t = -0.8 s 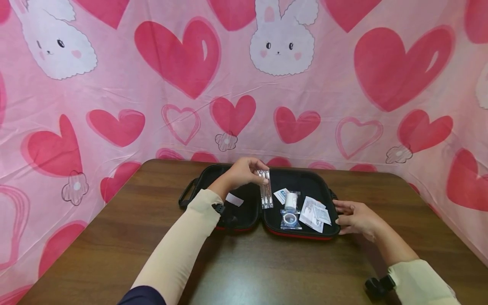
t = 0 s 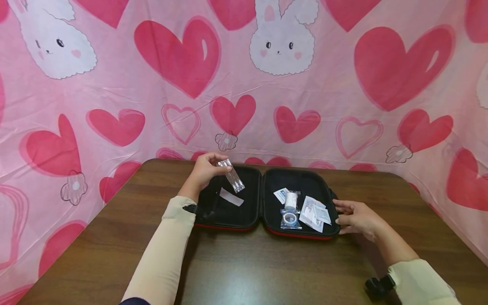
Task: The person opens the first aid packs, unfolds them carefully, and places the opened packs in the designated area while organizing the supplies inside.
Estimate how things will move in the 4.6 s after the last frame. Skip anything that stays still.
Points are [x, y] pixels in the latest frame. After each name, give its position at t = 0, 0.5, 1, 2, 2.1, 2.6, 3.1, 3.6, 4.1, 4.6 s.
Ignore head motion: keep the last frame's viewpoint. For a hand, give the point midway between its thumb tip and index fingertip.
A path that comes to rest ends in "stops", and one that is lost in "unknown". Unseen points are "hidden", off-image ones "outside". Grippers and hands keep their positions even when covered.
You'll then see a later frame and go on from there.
clear pack of brown swabs: [232, 176] [212, 172] [207, 171] [210, 172] [212, 172] [222, 175] [226, 180] [226, 180] [232, 183] [235, 184]
left hand: [228, 164] [206, 161] [202, 162] [202, 165] [204, 165] [214, 169] [214, 173] [214, 173] [218, 181] [220, 182]

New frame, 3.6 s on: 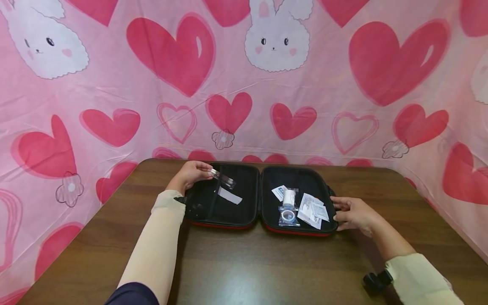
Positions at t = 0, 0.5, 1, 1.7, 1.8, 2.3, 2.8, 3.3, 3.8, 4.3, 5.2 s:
clear pack of brown swabs: [223, 179] [228, 181] [231, 182] stops
tape roll in clear wrapper: [288, 216] [288, 216] [288, 216] [288, 216] [288, 216] [288, 216] [288, 216] [288, 216] [288, 216] [289, 216] [276, 196]
left hand: [211, 172] [215, 180] [217, 181] [218, 182] [217, 180] [225, 172] [252, 180] [275, 197] [285, 213] [291, 218] [279, 194]

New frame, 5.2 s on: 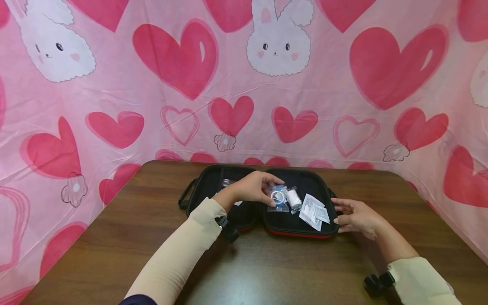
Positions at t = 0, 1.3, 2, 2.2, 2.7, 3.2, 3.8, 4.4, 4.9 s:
tape roll in clear wrapper: [278, 197] [211, 186] [209, 196] [209, 197] [222, 209] stops
left hand: [280, 196] [210, 182] [208, 192] [210, 194] [215, 206] [214, 201] [229, 186] [261, 183] [282, 192]

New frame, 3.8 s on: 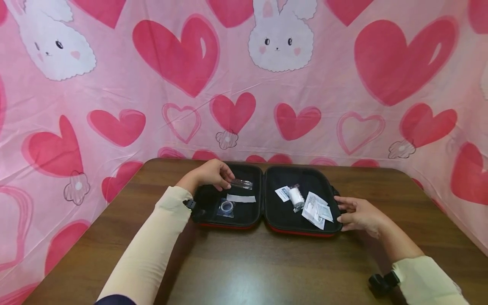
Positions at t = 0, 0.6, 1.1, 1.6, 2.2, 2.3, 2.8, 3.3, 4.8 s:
small white and blue wipe packet: [282, 193] [282, 193] [282, 193] [284, 196] [284, 197] [284, 197] [284, 198] [282, 201] [246, 179]
left hand: [231, 185] [264, 181] [285, 190] [287, 194] [286, 196] [286, 196] [286, 197] [285, 199] [250, 174]

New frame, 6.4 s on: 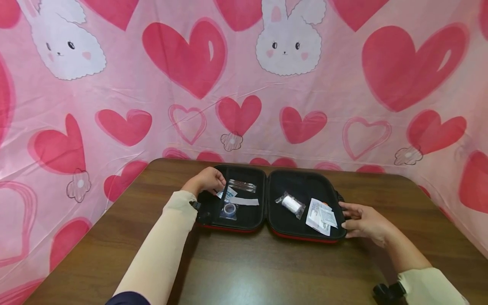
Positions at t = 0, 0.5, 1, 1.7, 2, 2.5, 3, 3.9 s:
small white and blue wipe packet: [227, 193] [233, 193] [237, 195] stops
left hand: [223, 189] [225, 189] [226, 191] [213, 183] [204, 184] [199, 190] stops
right hand: [343, 217] [343, 217] [344, 217] [344, 217] [344, 218] [344, 218] [343, 214] [309, 197]

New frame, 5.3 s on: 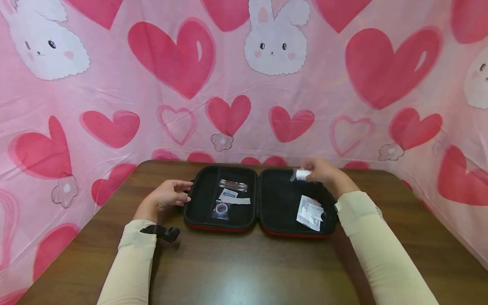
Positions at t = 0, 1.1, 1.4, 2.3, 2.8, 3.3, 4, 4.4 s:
wrapped white gauze roll: [302, 175] [304, 181] [299, 181] [289, 182] [281, 183] stops
large white printed packet: [310, 213] [310, 213] [310, 213] [310, 213] [310, 213] [310, 213] [309, 203] [307, 189]
right hand: [305, 178] [310, 180] [303, 181] [301, 179] [298, 179] [310, 193] [313, 189] [319, 178]

